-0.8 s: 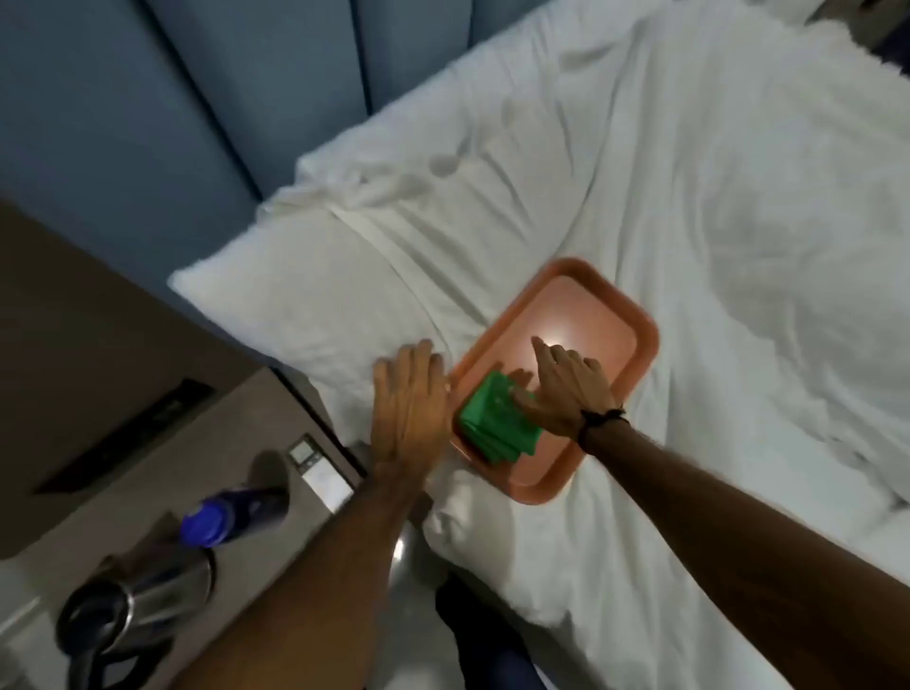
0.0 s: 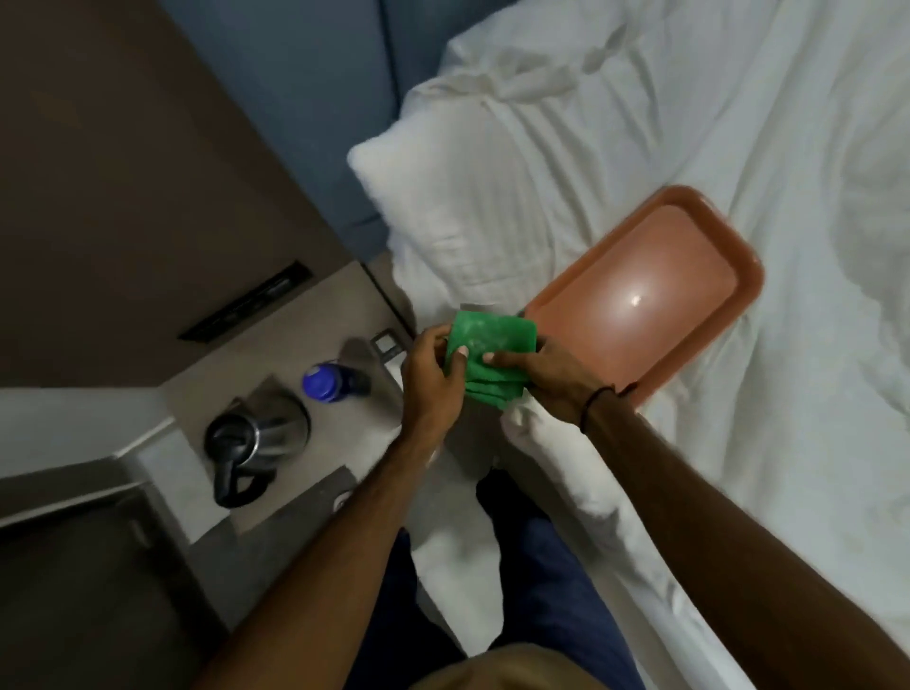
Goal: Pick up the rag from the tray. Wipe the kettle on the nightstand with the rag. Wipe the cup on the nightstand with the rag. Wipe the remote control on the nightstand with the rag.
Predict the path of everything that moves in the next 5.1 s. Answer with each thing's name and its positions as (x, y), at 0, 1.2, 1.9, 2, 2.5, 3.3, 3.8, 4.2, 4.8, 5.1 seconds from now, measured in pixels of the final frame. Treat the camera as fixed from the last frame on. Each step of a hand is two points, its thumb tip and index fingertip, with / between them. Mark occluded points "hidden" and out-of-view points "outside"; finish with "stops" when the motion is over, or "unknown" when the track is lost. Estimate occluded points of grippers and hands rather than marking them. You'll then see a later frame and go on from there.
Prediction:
green rag: (492, 356) (289, 428) (333, 445) (365, 443) (380, 389) (329, 390) (378, 403) (414, 388) (443, 365) (444, 366)
dark bottle-style cup with blue lid: (334, 381) (334, 381) (334, 381) (334, 381) (312, 389) (286, 413) (300, 401) (314, 409) stops
left hand: (461, 350)/(458, 335) (248, 438)/(221, 411) (262, 438)/(225, 408) (302, 431)/(258, 393) (316, 382)/(297, 379) (305, 409)/(282, 394) (315, 397)/(291, 387) (344, 411)/(308, 402) (418, 365)/(386, 372) (414, 378)/(381, 379)
right hand: (485, 361)/(487, 344) (289, 438)/(292, 421) (332, 448)/(339, 437) (364, 445)/(371, 430) (381, 394)/(389, 377) (328, 399)/(331, 384) (378, 407)/(382, 388) (414, 389)/(423, 375) (446, 371)/(452, 352) (448, 373)/(452, 353)

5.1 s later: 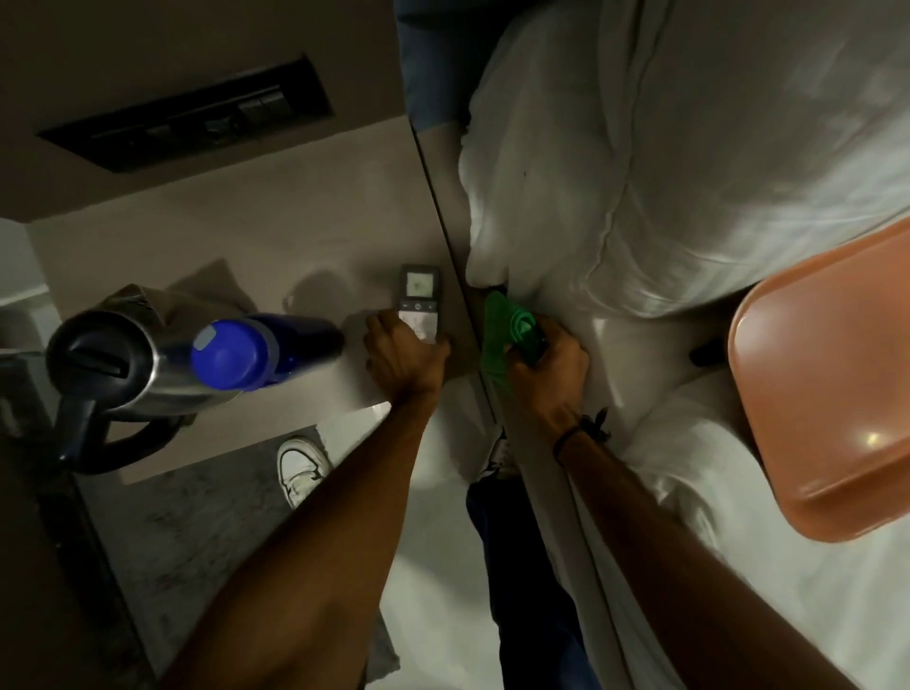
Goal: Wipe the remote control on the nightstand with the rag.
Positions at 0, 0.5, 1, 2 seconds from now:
green rag: (508, 336) (434, 326) (476, 337) (653, 356)
white remote control with display: (418, 306) (400, 382) (414, 362) (429, 310)
left hand: (444, 335)/(392, 319) (436, 405)/(390, 370) (441, 399)/(397, 375) (614, 340)/(595, 299)
right hand: (511, 349)/(524, 318) (453, 377)/(425, 358) (489, 356)/(476, 323) (697, 390)/(703, 353)

